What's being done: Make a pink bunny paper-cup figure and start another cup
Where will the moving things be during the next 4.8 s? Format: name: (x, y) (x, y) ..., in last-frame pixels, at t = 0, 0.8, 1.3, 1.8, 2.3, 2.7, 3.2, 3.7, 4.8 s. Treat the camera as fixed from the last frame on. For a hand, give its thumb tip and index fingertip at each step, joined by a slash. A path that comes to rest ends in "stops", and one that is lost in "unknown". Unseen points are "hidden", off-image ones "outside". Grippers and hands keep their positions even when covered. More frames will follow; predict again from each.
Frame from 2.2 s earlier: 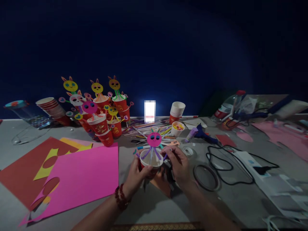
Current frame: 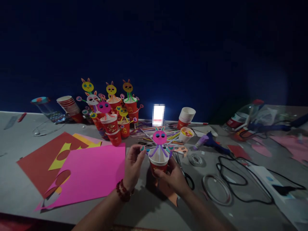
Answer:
pink bunny paper-cup figure: (159, 158) (159, 160) (160, 158) (158, 158) (156, 158) (157, 160) (155, 159) (148, 152) (148, 153)
left hand: (144, 150)/(143, 148) (145, 152)/(144, 149) (157, 164)/(155, 151) (156, 165)/(154, 149) (157, 169)/(154, 151) (155, 170)/(152, 151) (150, 166)/(149, 149) (144, 151)/(146, 145) (145, 153)/(147, 145)
right hand: (156, 170)/(159, 154) (157, 170)/(158, 156) (162, 169)/(163, 153) (178, 158)/(174, 153) (154, 189)/(152, 161) (200, 153)/(186, 134) (169, 159)/(166, 152) (195, 156)/(194, 158) (177, 144)/(184, 152)

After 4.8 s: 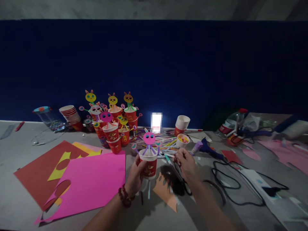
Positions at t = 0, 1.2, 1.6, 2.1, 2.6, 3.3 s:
pink bunny paper-cup figure: (149, 160) (152, 159) (150, 158) (146, 158) (142, 157) (146, 158)
left hand: (146, 160)/(147, 152) (150, 164)/(149, 153) (152, 168)/(148, 154) (148, 166)/(147, 157) (144, 165)/(144, 153) (149, 167)/(149, 158)
right hand: (175, 150)/(182, 158) (154, 174)/(153, 161) (150, 176)/(153, 163) (146, 185)/(150, 191) (145, 186)/(149, 192) (147, 179)/(147, 185)

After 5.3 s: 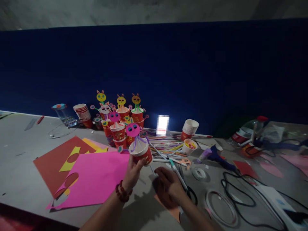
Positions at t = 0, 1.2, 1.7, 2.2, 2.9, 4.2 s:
pink bunny paper-cup figure: (140, 149) (147, 152) (149, 154) (151, 156) (83, 133) (99, 125)
left hand: (143, 157)/(140, 148) (145, 152)/(148, 153) (148, 160)/(145, 152) (152, 164)/(149, 153) (94, 141)/(82, 132) (103, 129)/(100, 124)
right hand: (157, 170)/(155, 174) (155, 178)/(156, 182) (154, 175)/(153, 178) (154, 175)/(151, 176) (155, 174)/(153, 171) (152, 178)/(151, 180)

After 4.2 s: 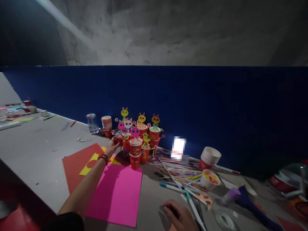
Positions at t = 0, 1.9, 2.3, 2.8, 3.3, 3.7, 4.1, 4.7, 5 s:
red paper cup: (211, 155) (211, 155) (211, 155) (210, 155) (212, 157) (218, 147) (167, 201) (161, 205) (161, 200)
white marker with teal cap: (194, 209) (194, 209) (194, 209) (194, 209) (194, 209) (194, 209) (193, 203) (198, 197) (203, 199)
left hand: (121, 141)/(119, 136) outside (167, 210)/(172, 178) outside/(186, 216) outside/(188, 230) outside/(186, 209) (172, 201)/(168, 182) (161, 192)/(161, 185) (161, 194)/(166, 191)
right hand: (165, 206)/(163, 210) outside/(147, 214) (193, 204)/(182, 199) (207, 158)/(205, 155) (210, 154)/(214, 158) (215, 147)/(217, 153) (190, 205)/(188, 195) (205, 206)/(199, 196) (209, 216)/(204, 213)

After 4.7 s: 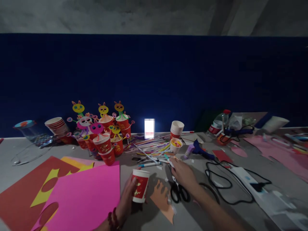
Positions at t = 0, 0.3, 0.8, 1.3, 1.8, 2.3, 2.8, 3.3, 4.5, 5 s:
red paper cup: (140, 186) (140, 178) (141, 178) (140, 180) (140, 181) (145, 189) (144, 202) (147, 196) (137, 173) (136, 173)
black-handled scissors: (177, 189) (177, 189) (177, 185) (170, 178) (167, 177) (157, 180) (164, 181) (170, 178) (163, 198) (161, 201)
white marker with teal cap: (170, 162) (173, 162) (177, 168) stops
left hand: (138, 177)/(140, 168) (137, 179)/(144, 172) (138, 184)/(145, 179) (142, 190)/(148, 180) (140, 186)/(148, 179) (141, 196)/(151, 183) (142, 204)/(154, 192) (144, 195)/(150, 181) (135, 170)/(144, 170) (132, 169)/(142, 171)
right hand: (175, 167)/(170, 161) (178, 172)/(175, 172) (182, 192)/(175, 182) (171, 180)/(165, 169) (170, 174)/(165, 169) (163, 186)/(158, 178) (169, 179)/(162, 176) (163, 172)/(159, 169) (152, 192)/(145, 192) (148, 193)/(141, 191)

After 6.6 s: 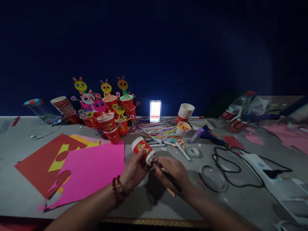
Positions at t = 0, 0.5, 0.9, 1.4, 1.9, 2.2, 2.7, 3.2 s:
red paper cup: (143, 151) (145, 143) (146, 144) (146, 145) (146, 147) stops
black-handled scissors: (164, 172) (167, 160) (169, 159) (168, 157) (168, 158) (167, 163) (166, 163) (166, 159)
left hand: (144, 148)/(148, 149) (146, 144)/(144, 151) (144, 146)/(145, 153) (147, 148)/(151, 145) (147, 148)/(151, 144) (145, 145)/(149, 143) (147, 146)/(153, 146) (149, 150)/(152, 148)
right hand: (157, 165)/(154, 165) (160, 155)/(156, 154) (161, 154)/(158, 157) (160, 153)/(158, 158) (160, 153)/(157, 157) (158, 156)/(156, 159) (157, 157)/(154, 161) (159, 155)/(155, 157)

